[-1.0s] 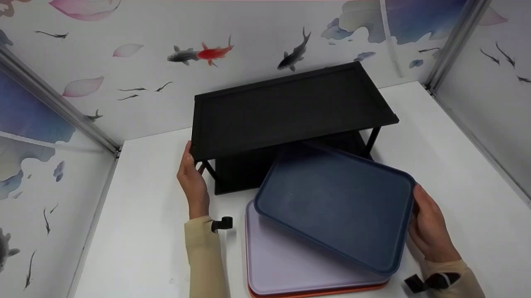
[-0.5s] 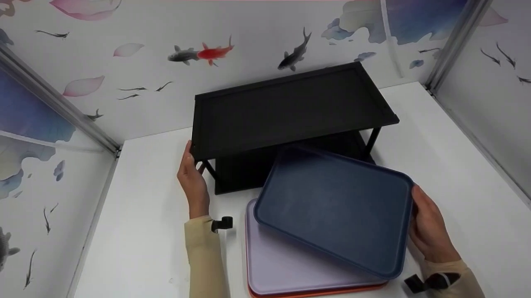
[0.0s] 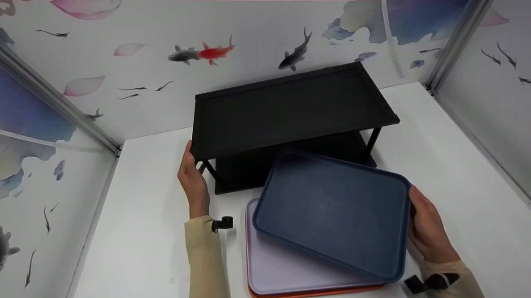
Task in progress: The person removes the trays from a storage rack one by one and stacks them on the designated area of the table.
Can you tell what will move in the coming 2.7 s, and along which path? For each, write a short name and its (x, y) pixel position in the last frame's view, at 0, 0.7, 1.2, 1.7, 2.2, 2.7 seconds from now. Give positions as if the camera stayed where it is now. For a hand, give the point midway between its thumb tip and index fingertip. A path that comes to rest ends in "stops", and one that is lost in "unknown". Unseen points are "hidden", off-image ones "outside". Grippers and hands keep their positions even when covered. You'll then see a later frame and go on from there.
dark blue tray: (334, 214) (332, 222) (332, 227) (331, 235) (330, 237) (321, 236)
right hand: (405, 186) (400, 188) (396, 189) (393, 189) (387, 191) (379, 195)

